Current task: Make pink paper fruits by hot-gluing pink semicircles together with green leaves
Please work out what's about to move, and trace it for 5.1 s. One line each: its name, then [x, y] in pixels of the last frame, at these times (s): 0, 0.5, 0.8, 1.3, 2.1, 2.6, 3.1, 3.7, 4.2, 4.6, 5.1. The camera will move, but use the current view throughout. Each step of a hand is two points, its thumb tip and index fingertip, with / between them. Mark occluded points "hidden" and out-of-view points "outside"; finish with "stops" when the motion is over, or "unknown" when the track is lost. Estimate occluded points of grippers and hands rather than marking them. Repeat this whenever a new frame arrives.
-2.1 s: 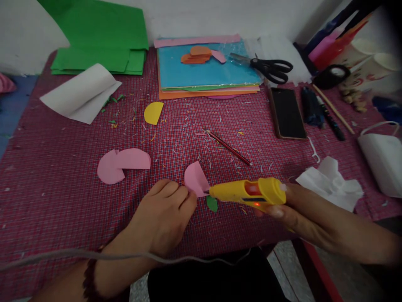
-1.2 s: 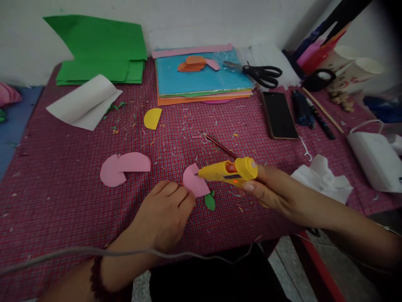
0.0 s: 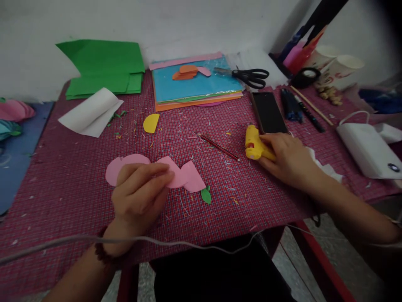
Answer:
yellow hot glue gun: [256, 147] [263, 146] [263, 146] [263, 146] [263, 146] [263, 146] [263, 146] [263, 146] [263, 146] [254, 149] [254, 167]
pink paper semicircle: [172, 172] [187, 176] [188, 175] [192, 175] stops
pink paper semicircle: [136, 159] [136, 159] [136, 159] [136, 159] [136, 159] [136, 159] [136, 159] [142, 163] [152, 146] [167, 156] [170, 157]
left hand: [166, 179]/[174, 179] [172, 196]/[187, 189] [175, 191]/[187, 187] [185, 190]/[193, 189] [186, 190]/[192, 187] [188, 189]/[193, 188] [188, 191]/[195, 187] [132, 171]/[145, 164] [153, 152]/[156, 143] [167, 152]/[165, 161] [167, 161]/[176, 157]
right hand: [254, 157]/[255, 139] [219, 176]/[209, 178] [212, 177]/[201, 179] [211, 178]/[199, 179] [211, 180]/[198, 178] [211, 180]/[198, 178] [212, 180]/[200, 180] [211, 186]/[197, 189] [234, 159]/[220, 149] [260, 158]/[261, 145] [249, 187]/[235, 174]

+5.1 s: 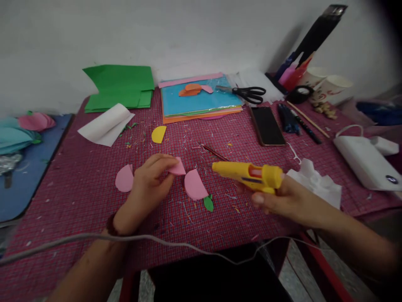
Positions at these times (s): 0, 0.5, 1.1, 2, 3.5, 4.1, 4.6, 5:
yellow hot glue gun: [252, 176] [227, 178] [233, 186] [224, 185] [224, 192] [218, 191] [257, 155] [255, 158]
pink paper semicircle: [177, 166] hidden hidden hidden hidden [179, 183] [169, 162] [181, 173]
left hand: [173, 169]/[181, 166] [170, 177]/[176, 172] [179, 190]/[190, 179] [175, 189]/[184, 179] [176, 181]/[185, 181] [174, 186]/[179, 189] [165, 166]/[174, 162] [173, 177]/[178, 172]
right hand: [248, 195]/[236, 183] [222, 191]/[225, 191] [227, 200]/[225, 196] [218, 199]/[217, 196] [218, 207]/[224, 204] [213, 206]/[218, 203] [252, 166]/[257, 157] [255, 166]/[255, 153]

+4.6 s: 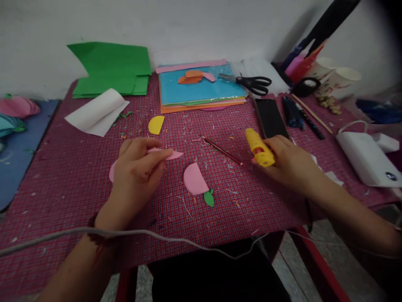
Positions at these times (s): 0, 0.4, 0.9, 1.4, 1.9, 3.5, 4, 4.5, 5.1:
pink paper semicircle: [168, 154] [180, 166] [181, 177] [185, 183] [190, 180] hidden [194, 179] [193, 177] [199, 183]
left hand: [164, 158]/[173, 154] [172, 170]/[178, 165] [172, 189]/[183, 189] [173, 191]/[181, 190] [171, 192]/[188, 187] unknown
right hand: [255, 160]/[260, 151] [257, 160]/[257, 147] [218, 178]/[211, 183] [212, 178]/[204, 182] [213, 177]/[203, 181] [210, 185]/[204, 182] [211, 181]/[204, 182] [210, 195]/[203, 195] [216, 172]/[207, 174]

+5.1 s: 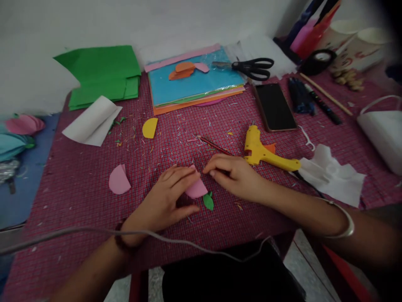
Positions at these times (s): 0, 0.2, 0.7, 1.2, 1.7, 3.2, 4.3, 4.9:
pink paper fruit with green leaf: [197, 187] [196, 180] [178, 171] [183, 145] [187, 162] [188, 172] [191, 173] [193, 174]
left hand: [196, 204]/[200, 177] [187, 191]/[193, 178] [172, 173]/[174, 167] [169, 156]/[178, 146] [179, 162]/[184, 147] [203, 192]/[198, 164] [204, 190]/[201, 166] [205, 188]/[204, 170]
right hand: [212, 175]/[203, 178] [210, 176]/[202, 180] [214, 170]/[202, 164] [194, 161]/[192, 159] [192, 176]/[190, 174] [194, 176]/[190, 162] stops

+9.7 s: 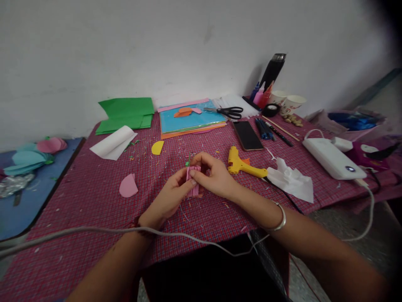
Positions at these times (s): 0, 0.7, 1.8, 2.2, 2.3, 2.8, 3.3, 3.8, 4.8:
pink paper fruit with green leaf: [193, 179] [194, 178] [191, 174] [197, 174] [196, 178] [180, 168] [182, 168] [185, 171] [191, 167]
left hand: [199, 178]/[200, 170] [200, 179]/[200, 171] [193, 180]/[193, 184] [196, 183]/[196, 185] [192, 180]/[194, 184] [178, 165]/[174, 166] [183, 172]/[186, 167] [188, 174]/[185, 163] [171, 160]/[184, 162]
right hand: [191, 172]/[192, 169] [192, 172]/[192, 169] [193, 174]/[192, 173] [194, 173]/[196, 175] [194, 170]/[194, 173] [191, 173]/[192, 176] [192, 177]/[193, 180] [197, 175]/[197, 178] [198, 164]/[202, 166]

